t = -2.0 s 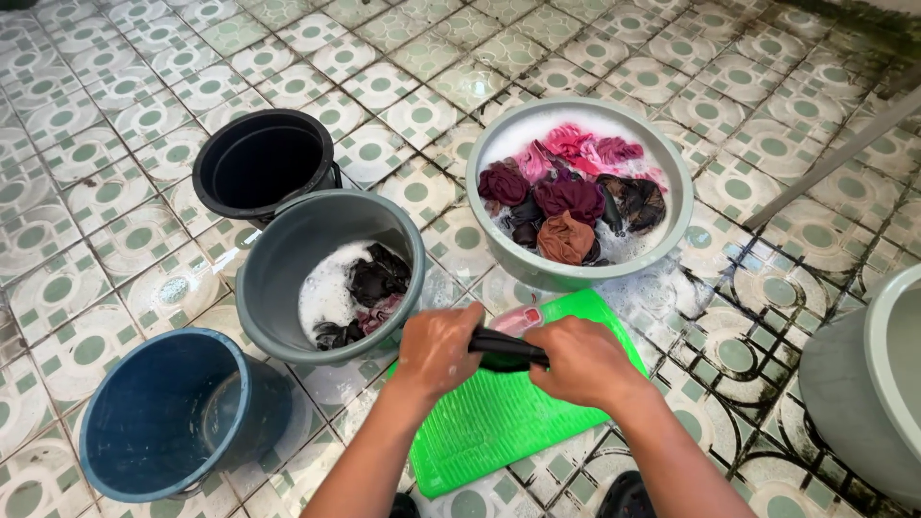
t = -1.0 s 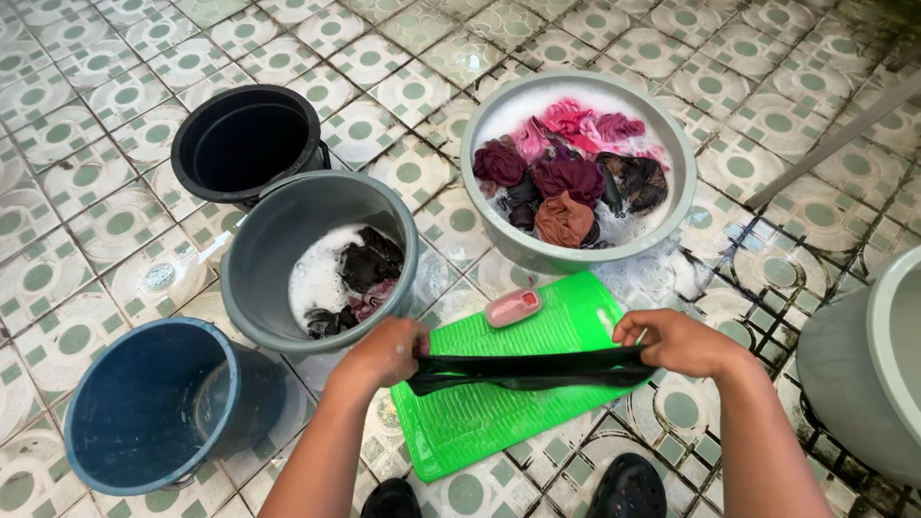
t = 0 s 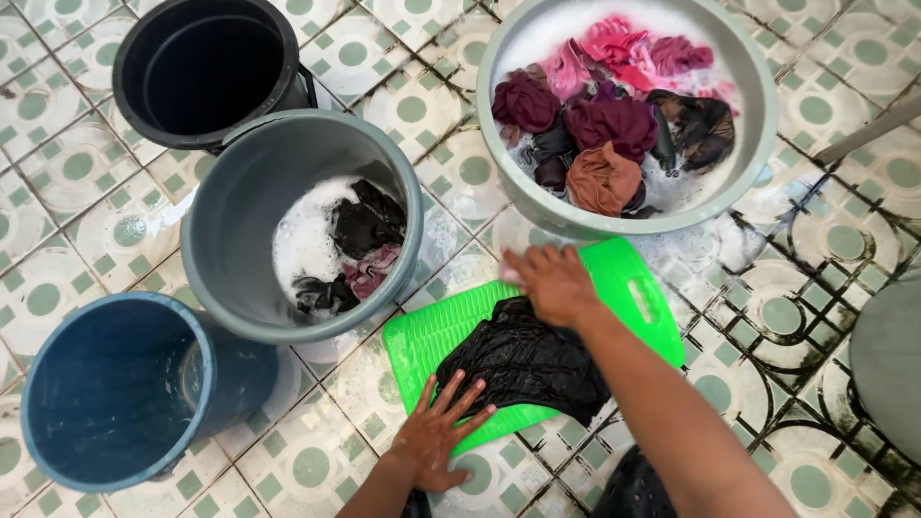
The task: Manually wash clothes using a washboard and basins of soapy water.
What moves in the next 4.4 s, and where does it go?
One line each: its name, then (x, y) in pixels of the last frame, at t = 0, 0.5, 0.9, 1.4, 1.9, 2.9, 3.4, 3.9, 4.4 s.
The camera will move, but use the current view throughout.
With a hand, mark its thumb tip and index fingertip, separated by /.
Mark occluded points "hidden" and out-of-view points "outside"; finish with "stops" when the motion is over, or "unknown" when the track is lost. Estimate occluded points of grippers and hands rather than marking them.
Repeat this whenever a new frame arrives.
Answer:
black underwear: (521, 364) (525, 354) (500, 358) (523, 347) (543, 377) (529, 342) (518, 340) (551, 314) (546, 334)
pink scrub brush: (518, 272) (588, 272) (529, 324) (639, 276) (639, 276) (586, 262) (564, 309) (517, 341) (647, 275)
left hand: (470, 480)/(497, 406) (465, 488)/(495, 405) (464, 491)/(493, 409) (449, 418)/(465, 405) (438, 397)/(451, 394) (481, 431)/(499, 362) stops
right hand: (523, 291)/(506, 252) (564, 298)/(562, 281) (538, 342)/(525, 330) (581, 428)/(571, 396) (632, 319)/(621, 305) (573, 286)/(571, 263) (561, 332)/(554, 323) (526, 356)/(502, 337) (629, 303)/(643, 262)

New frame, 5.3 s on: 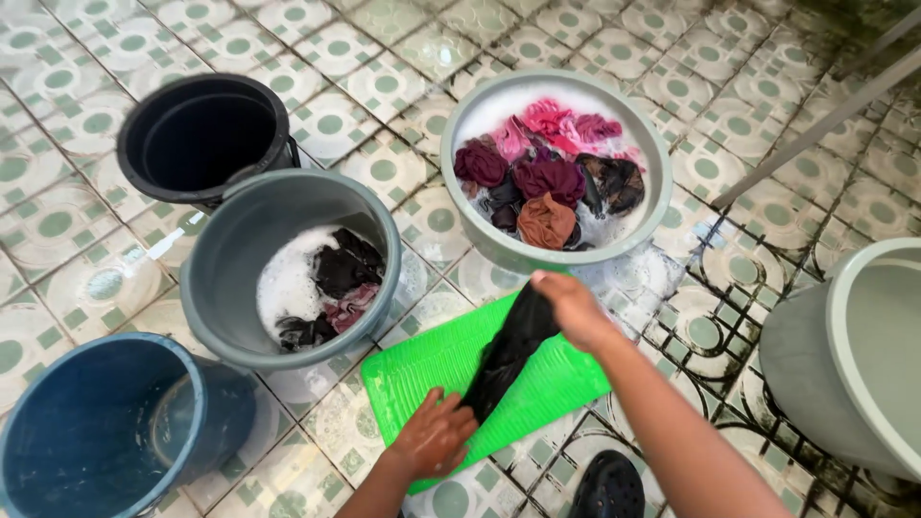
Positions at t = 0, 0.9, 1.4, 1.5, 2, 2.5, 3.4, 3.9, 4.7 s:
black underwear: (509, 350) (525, 353) (503, 378) (523, 366) (497, 370) (489, 369) (493, 364) (490, 391) (512, 343)
left hand: (466, 443)/(468, 428) (479, 319)/(492, 305) (451, 348)/(413, 370) (453, 406)/(408, 404) (402, 413)/(397, 382) (388, 420)/(380, 417) (376, 311)/(379, 327) (426, 390)/(380, 387) (384, 365)/(392, 343)
right hand: (532, 278)/(534, 292) (534, 319)/(505, 295) (571, 404)/(594, 396) (578, 402)/(597, 382) (581, 419)/(574, 383) (556, 423)/(575, 398) (585, 370)/(575, 367) (580, 399)/(585, 407) (610, 370)/(617, 334)

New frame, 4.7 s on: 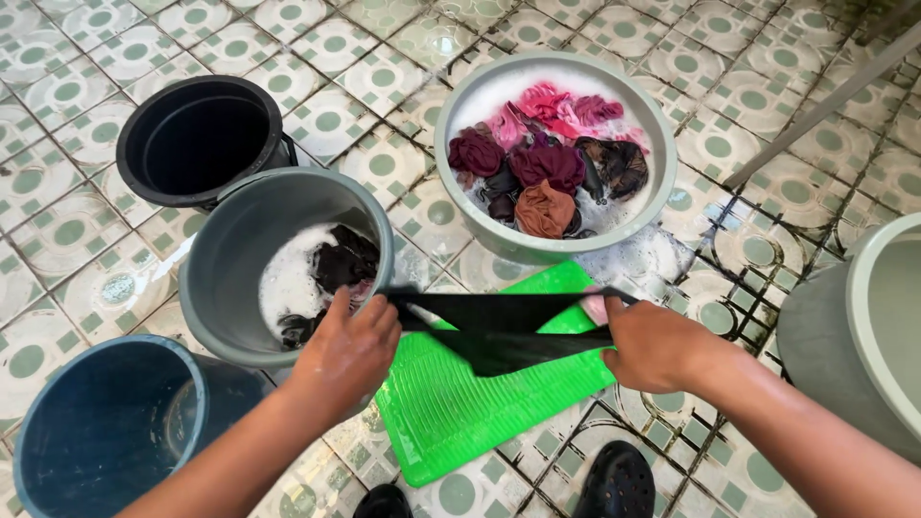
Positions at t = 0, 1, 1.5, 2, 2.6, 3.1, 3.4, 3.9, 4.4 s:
black underwear: (504, 328) (490, 385) (505, 361) (504, 363) (487, 380) (508, 360) (512, 377) (522, 401) (476, 349)
pink scrub brush: (596, 308) (516, 319) (468, 338) (489, 389) (496, 313) (576, 282) stops
left hand: (376, 355)/(384, 333) (451, 484)/(473, 414) (441, 494)/(476, 414) (445, 501)/(477, 411) (444, 500)/(476, 412) (443, 492)/(476, 415) (473, 438)/(470, 392) (493, 430)/(484, 379) (476, 360)/(466, 336)
right hand: (604, 352)/(612, 316) (521, 341)/(512, 328) (479, 358)/(465, 342) (493, 384)/(480, 374) (499, 329)/(496, 331) (516, 437)/(504, 375) (541, 413)/(538, 419) (532, 418)/(530, 415) (485, 358)/(492, 348)

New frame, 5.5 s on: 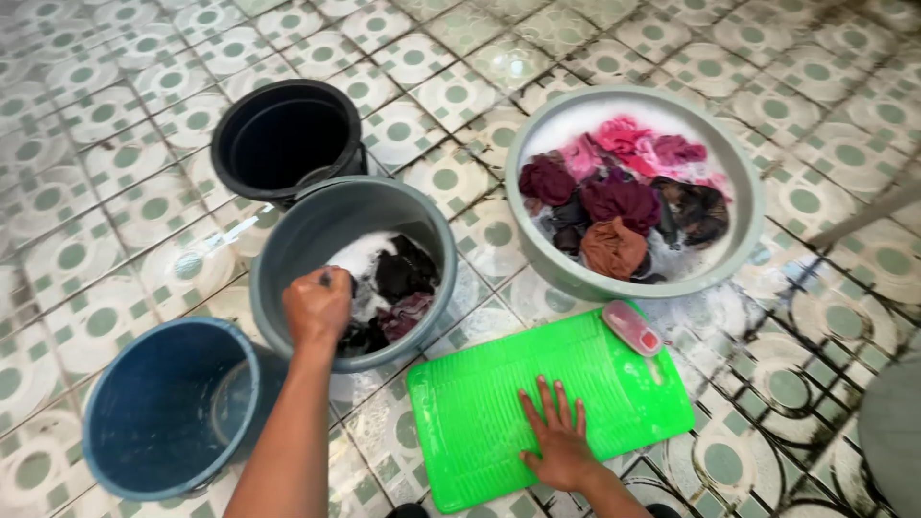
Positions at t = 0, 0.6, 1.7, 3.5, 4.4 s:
black underwear: (340, 283) (327, 281) (556, 194) stops
mauve underwear with light trim: (406, 315) (406, 315) (407, 316) (359, 311) (403, 284)
left hand: (336, 272)/(340, 277) (342, 265)/(335, 280) (399, 347)/(372, 279) (379, 311)/(373, 295) (392, 154)/(393, 202)
right hand: (522, 458)/(522, 392) (520, 460)/(520, 392) (518, 470)/(520, 393) (532, 418)/(517, 388) (495, 306)/(509, 261)

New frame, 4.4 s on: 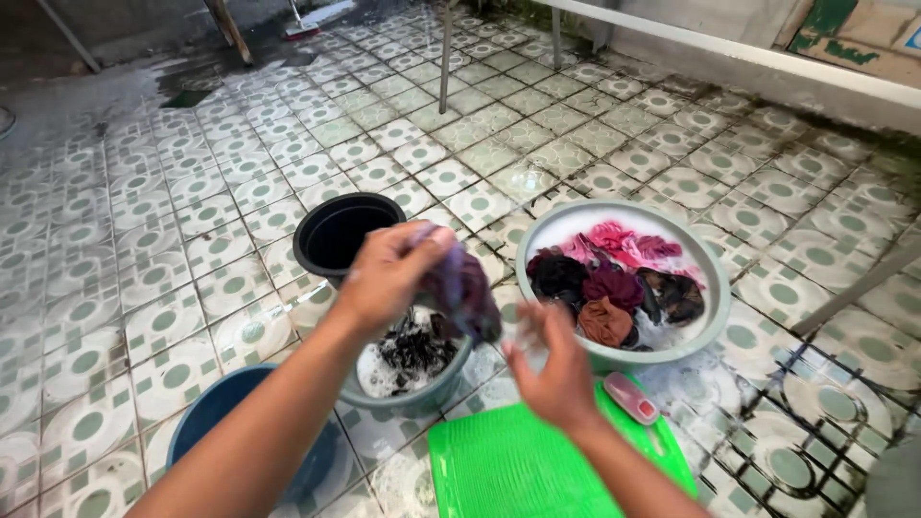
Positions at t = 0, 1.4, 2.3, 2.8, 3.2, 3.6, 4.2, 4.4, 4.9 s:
mauve underwear with light trim: (458, 285) (577, 460) (585, 437) (573, 471) (591, 429) (584, 428) (550, 418) (544, 432) (547, 455)
left hand: (448, 237)/(446, 263) (530, 379)/(552, 351) (480, 377)/(491, 380) (494, 419)/(455, 425) (490, 402)/(505, 399) (475, 429)/(464, 414) (460, 419)/(457, 401) (447, 470)/(474, 436) outside/(532, 491)
right hand: (507, 346)/(516, 314) (616, 396)/(644, 411) (656, 366)/(642, 365) (680, 506)/(677, 473) (698, 396)/(705, 369) (714, 382)/(724, 354) (628, 437)/(649, 396) (605, 470)/(615, 416) (621, 432)/(641, 413)

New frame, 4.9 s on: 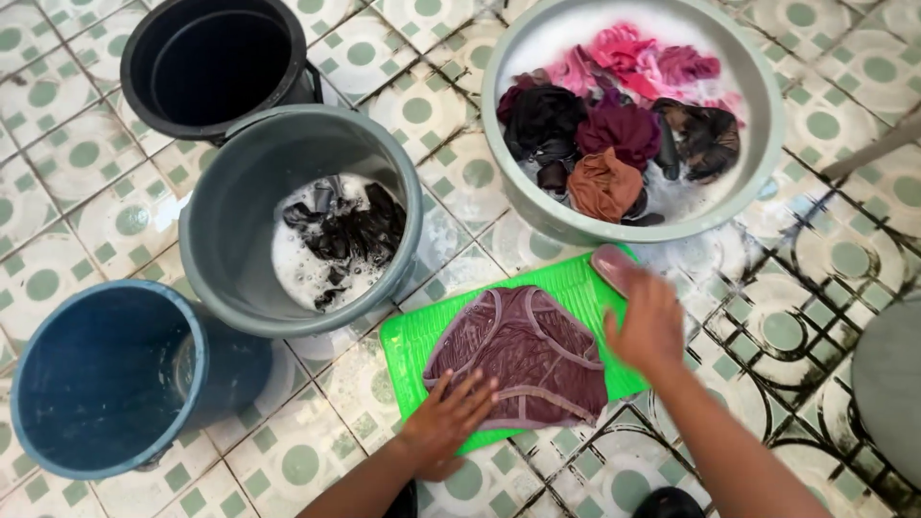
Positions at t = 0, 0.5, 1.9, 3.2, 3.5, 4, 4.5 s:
pink scrub brush: (616, 269) (482, 379) (614, 294) (636, 295) (636, 295) (562, 331) (487, 369)
mauve underwear with light trim: (518, 360) (518, 349) (525, 357) (525, 368) (522, 359) (534, 375) (532, 351)
left hand: (471, 465)/(501, 398) (472, 456)/(492, 418) (461, 503)/(495, 417) (468, 457)/(473, 407) (443, 426)/(463, 415) (448, 347)/(452, 336) (470, 451)/(487, 381)
right hand: (604, 317)/(629, 295) (488, 386)/(466, 368) (586, 317)/(581, 298) (565, 429)/(565, 384) (600, 400)/(592, 404) (619, 285)/(623, 269) (498, 367)/(482, 364)

